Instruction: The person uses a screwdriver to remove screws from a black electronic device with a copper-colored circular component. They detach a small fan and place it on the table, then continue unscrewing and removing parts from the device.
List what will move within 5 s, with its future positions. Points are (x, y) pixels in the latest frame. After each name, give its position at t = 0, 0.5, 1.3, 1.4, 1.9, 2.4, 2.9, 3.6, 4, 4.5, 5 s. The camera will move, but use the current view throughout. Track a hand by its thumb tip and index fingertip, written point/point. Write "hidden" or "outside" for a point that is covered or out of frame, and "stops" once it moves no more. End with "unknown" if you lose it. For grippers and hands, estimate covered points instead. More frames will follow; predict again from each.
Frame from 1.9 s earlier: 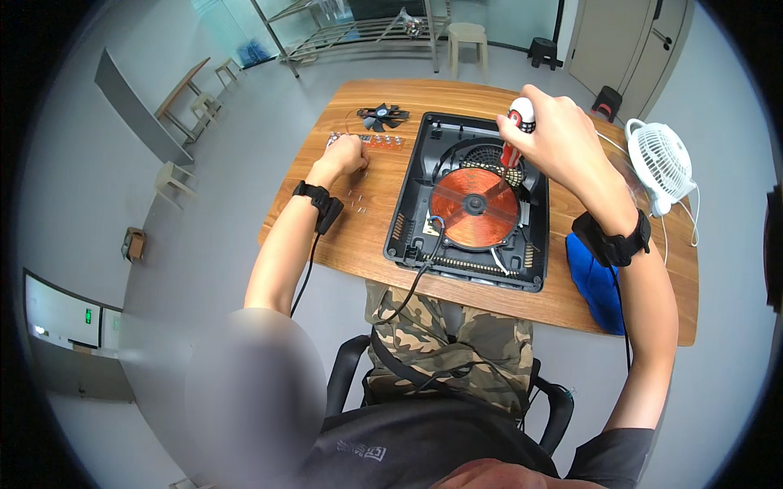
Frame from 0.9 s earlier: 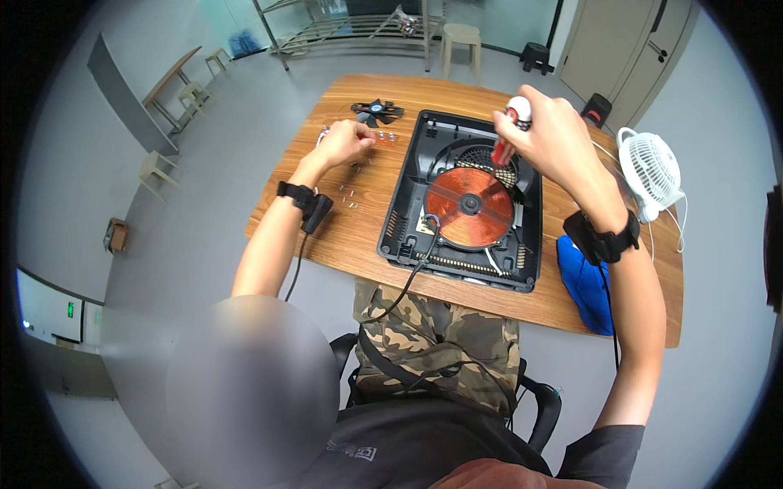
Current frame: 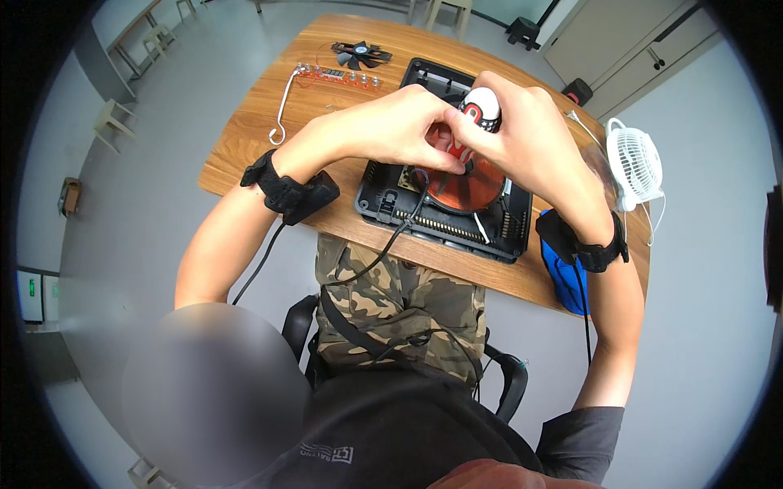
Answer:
red and white handled screwdriver: (466, 137) (453, 146) (451, 144) (450, 146) (456, 144) (461, 131) (462, 126) (432, 125) (428, 134) (424, 117) (425, 114)
left hand: (455, 171)/(446, 151) (443, 176)/(428, 156) (449, 172)/(440, 149) (451, 174)/(439, 152) (458, 176)/(447, 152) (451, 174)/(440, 152) (454, 173)/(437, 150) (436, 164)/(438, 138) (438, 173)/(440, 136) (441, 180)/(439, 151) (441, 169)/(436, 148)
right hand: (449, 117)/(474, 110) (437, 133)/(461, 115) (435, 130)/(472, 114) (436, 133)/(469, 117) (432, 131)/(466, 125) (444, 123)/(468, 103) (446, 128)/(458, 107) (439, 127)/(436, 106) (449, 142)/(449, 119) (440, 133)/(452, 115) (440, 131)/(455, 104)

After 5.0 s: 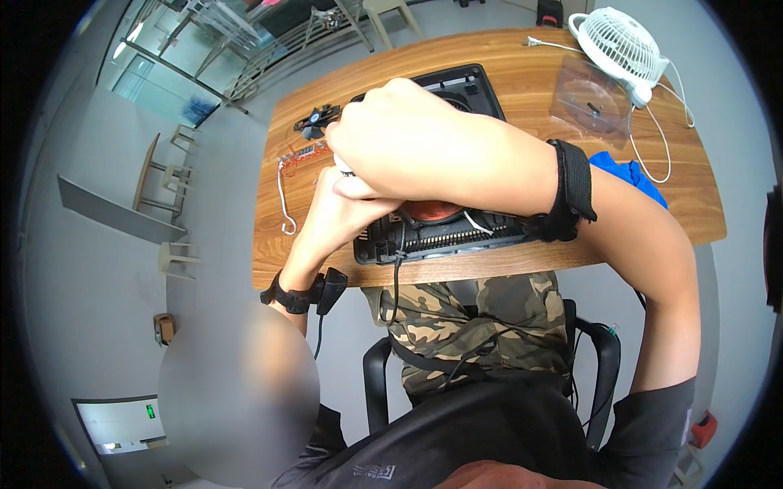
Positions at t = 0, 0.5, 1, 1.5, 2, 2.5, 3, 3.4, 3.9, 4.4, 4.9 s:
red and white handled screwdriver: (345, 167) (347, 167) (338, 174) (346, 167) (350, 167) (355, 172) (360, 168) (353, 160) (355, 167) (363, 167) (373, 165)
left hand: (397, 198)/(385, 181) (391, 205)/(380, 184) (389, 207)/(382, 184) (398, 203)/(389, 180) (397, 202)/(384, 190) (399, 203)/(388, 187) (399, 203)/(389, 181) (395, 184)/(377, 168) (404, 201)/(389, 180) (388, 209)/(378, 192) (401, 228)/(402, 207)
right hand: (356, 177)/(357, 144) (347, 178)/(363, 151) (356, 186)/(364, 161) (369, 180)/(376, 155) (363, 186)/(366, 144) (362, 175)/(370, 149) (362, 184)/(368, 147) (351, 180)/(360, 130) (355, 181)/(361, 130) (354, 178)/(363, 139) (364, 175)/(377, 139)

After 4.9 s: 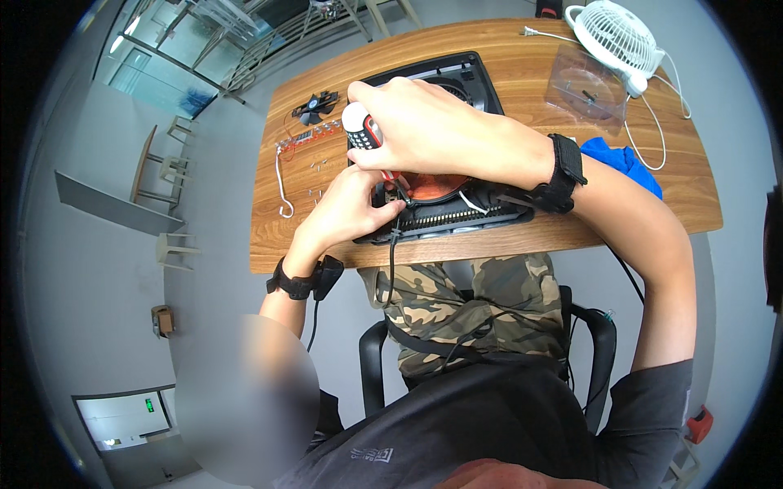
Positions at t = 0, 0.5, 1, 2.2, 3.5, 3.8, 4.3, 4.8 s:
red and white handled screwdriver: (371, 143) (375, 151) (365, 129) (373, 20) (502, 55) (545, 60) (554, 134) (546, 143)
left hand: (398, 207)/(399, 187) (400, 206)/(401, 188) (401, 204)/(393, 196) (304, 171)/(306, 173) (307, 172)/(309, 163) (306, 174)/(306, 164) (325, 161)/(323, 154) (376, 173)/(375, 161)
right hand: (361, 152)/(374, 118) (371, 162)/(371, 121) (358, 129)/(369, 87) outside (523, 35)/(536, 17) (544, 35)/(557, 30) (544, 113)/(567, 115) (533, 128)/(552, 108)

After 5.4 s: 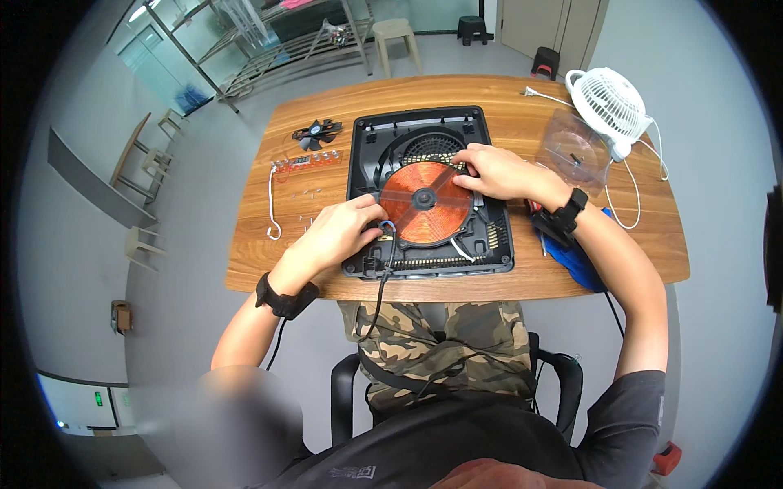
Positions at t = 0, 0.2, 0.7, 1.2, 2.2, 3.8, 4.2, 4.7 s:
round copper induction coil: (425, 200) (425, 201) (424, 200) (423, 197) (426, 198) (439, 179) (437, 167) (428, 159)
left hand: (378, 233)/(383, 219) (381, 232)/(383, 221) (384, 231)/(382, 222) (383, 231)/(381, 223) (375, 225)/(373, 226) (388, 176)/(384, 202) (389, 163)/(384, 187) (381, 155)/(375, 178)
right hand: (458, 181)/(459, 166) (454, 180)/(457, 166) (451, 178)/(460, 169) (447, 170)/(459, 161) (449, 167)/(458, 171) (466, 151)/(466, 159) (463, 143)/(461, 151) (454, 137)/(455, 148)

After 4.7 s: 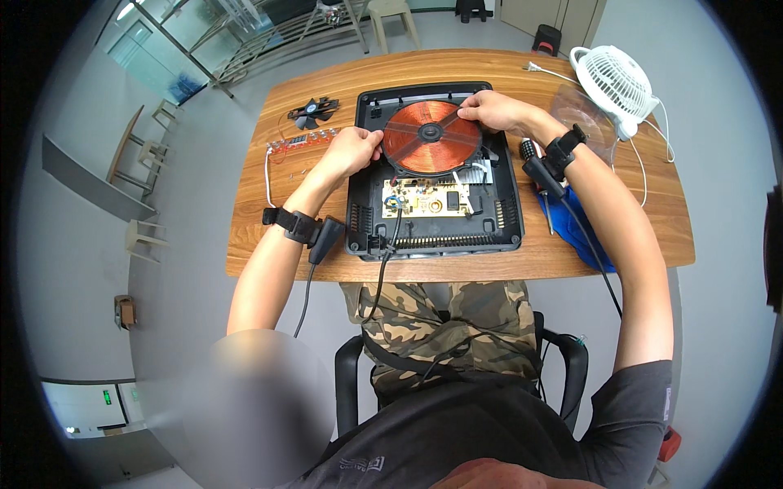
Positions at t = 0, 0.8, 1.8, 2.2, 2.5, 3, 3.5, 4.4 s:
left hand: (381, 131)/(376, 155) (379, 150)/(383, 153) (383, 193)/(383, 185) (384, 191)/(384, 185) (384, 193)/(384, 188) (382, 193)/(383, 188) (383, 192)/(384, 187) (375, 171)/(375, 168)
right hand: (457, 112)/(458, 123) (459, 120)/(464, 124) (449, 124)/(453, 124) (448, 124)/(453, 126) (446, 123)/(452, 125) (446, 123)/(452, 124) (446, 123)/(451, 122) (456, 111)/(453, 116)

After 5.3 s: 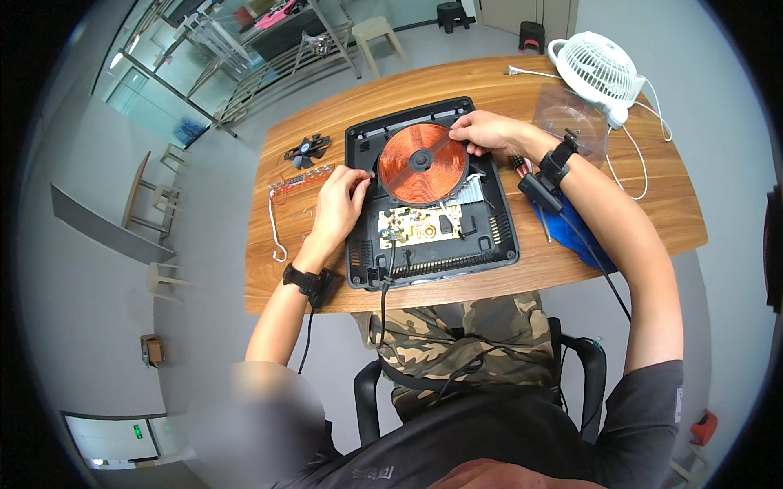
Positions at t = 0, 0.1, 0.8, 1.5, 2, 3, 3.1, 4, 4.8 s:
red and white handled screwdriver: (524, 174) (524, 174) (531, 182) (495, 113) (354, 171) (352, 182) (351, 185) (359, 176) (349, 180)
left hand: (367, 182)/(365, 177) (366, 183)/(365, 178) (388, 190)/(393, 175) (379, 192)/(382, 180) (358, 170)/(357, 158) (360, 184)/(349, 170) (362, 188)/(354, 172) (377, 187)/(372, 175) (364, 190)/(364, 182)
right hand: (449, 133)/(449, 140) (448, 134)/(448, 139) (519, 155)/(544, 163) (486, 85)/(503, 79) (343, 160)/(348, 138) (344, 181)/(353, 160) (345, 179)/(354, 164) (346, 175)/(352, 143) (334, 189)/(345, 151)

